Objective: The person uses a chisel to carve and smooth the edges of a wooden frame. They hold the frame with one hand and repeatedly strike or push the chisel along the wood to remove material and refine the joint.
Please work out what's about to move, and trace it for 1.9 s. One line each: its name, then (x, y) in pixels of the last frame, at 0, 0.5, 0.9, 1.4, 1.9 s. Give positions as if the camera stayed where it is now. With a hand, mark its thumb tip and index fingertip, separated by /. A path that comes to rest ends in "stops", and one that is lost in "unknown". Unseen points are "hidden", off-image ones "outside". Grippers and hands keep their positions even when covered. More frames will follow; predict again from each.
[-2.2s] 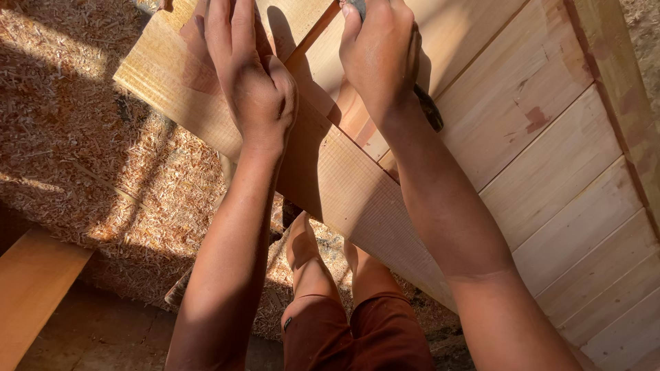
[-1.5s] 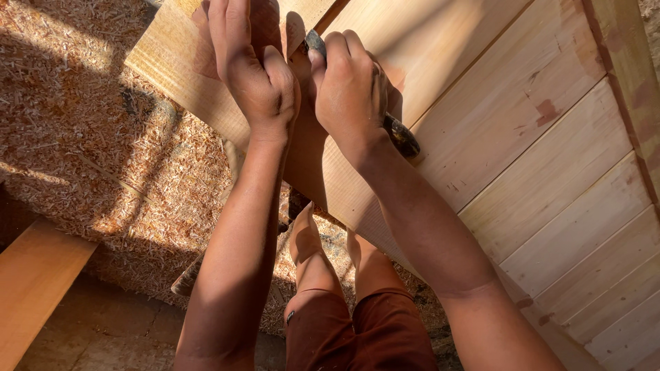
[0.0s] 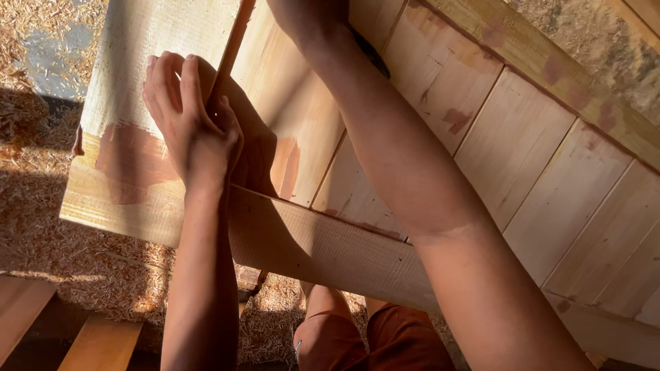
chisel with black and yellow handle: hidden (490, 119) (470, 166) (421, 173) (424, 168)
left hand: (216, 105)/(193, 63) (237, 107)/(207, 54) (234, 108)/(198, 52) (227, 117)/(189, 63) (236, 119)/(197, 54)

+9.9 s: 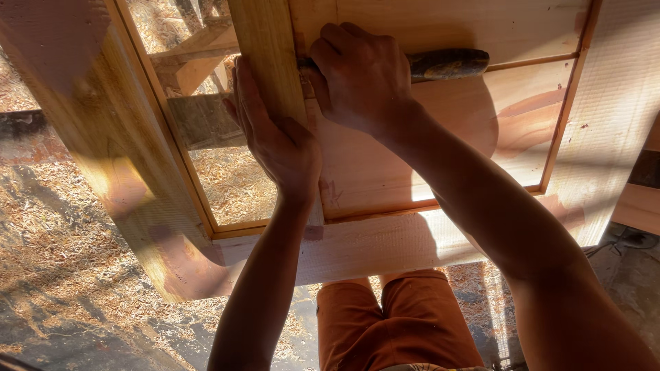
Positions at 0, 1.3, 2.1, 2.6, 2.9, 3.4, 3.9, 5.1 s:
chisel with black and yellow handle: (393, 64) outside (391, 1) (390, 5) (395, 73) (397, 95) (400, 144) (400, 109)
left hand: (275, 118)/(240, 63) (272, 109)/(243, 61) (266, 112)/(240, 71) (267, 109)/(238, 66) (263, 115)/(236, 67) (263, 115)/(239, 70) (264, 116)/(234, 82) (281, 164)/(269, 130)
right hand: (307, 68)/(323, 63) (295, 6)/outside unknown

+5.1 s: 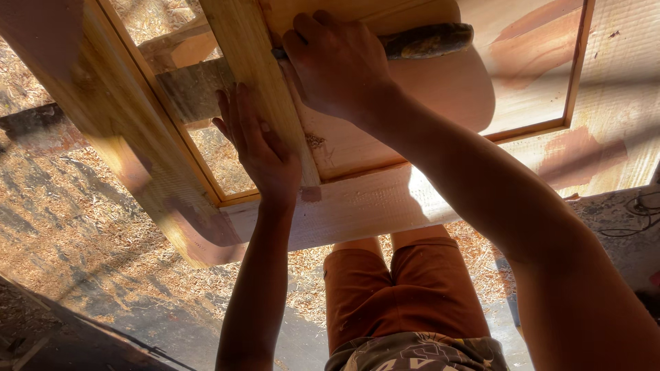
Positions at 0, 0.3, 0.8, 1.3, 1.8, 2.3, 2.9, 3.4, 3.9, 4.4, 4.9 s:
chisel with black and yellow handle: (373, 45) (376, 74) (389, 129) (374, 57) (384, 119) (379, 68) (378, 83) (389, 134) (425, 129) (493, 88) (452, 63)
left hand: (261, 123)/(243, 88) (261, 123)/(240, 90) (260, 124)/(236, 91) (260, 125)/(239, 91) (260, 125)/(236, 90) (260, 126)/(237, 92) (261, 125)/(239, 91) (261, 125)/(239, 91) (308, 153)/(289, 121) (370, 136)/(368, 135) (290, 94)/(273, 67)
right hand: (291, 61)/(303, 55) (297, 84)/(306, 80) (321, 140)/(328, 136) (288, 68)/(301, 61) (307, 131)/(320, 127) (299, 79)/(312, 74) (297, 94)/(310, 91) (322, 151)/(329, 148) (355, 145)/(363, 141) (426, 102)/(425, 86) (380, 75)/(380, 64)

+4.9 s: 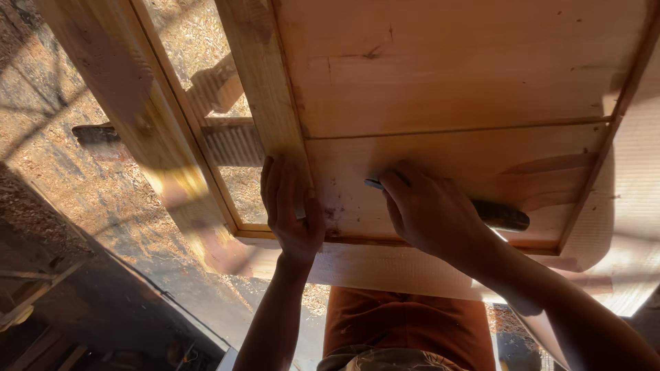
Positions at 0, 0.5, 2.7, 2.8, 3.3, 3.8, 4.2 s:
chisel with black and yellow handle: (448, 203) (382, 164) outside outside outside outside outside
left hand: (306, 188)/(295, 166) (292, 175)/(282, 151) outside outside outside outside outside
right hand: (385, 193)/(386, 184) (322, 154)/(325, 147) outside outside outside outside outside

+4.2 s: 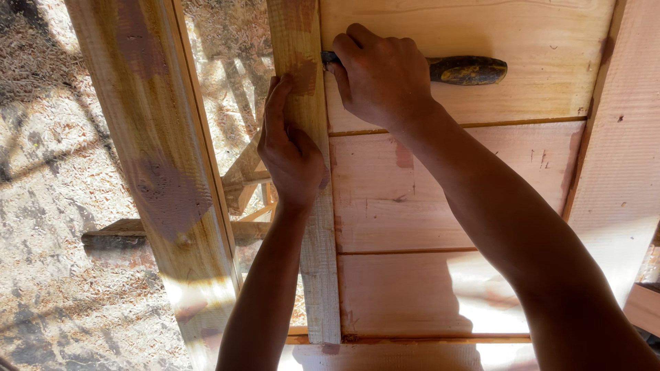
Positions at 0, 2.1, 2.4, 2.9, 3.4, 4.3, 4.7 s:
chisel with black and yellow handle: (415, 66) hidden (414, 37) (414, 86) (412, 130) (412, 75) (412, 51)
left hand: (284, 129)/(284, 79) (306, 173)/(303, 147) (306, 174)/(308, 149) (309, 176)/(310, 152) (313, 178)/(306, 149) (313, 170)/(315, 147) (305, 174)/(310, 154)

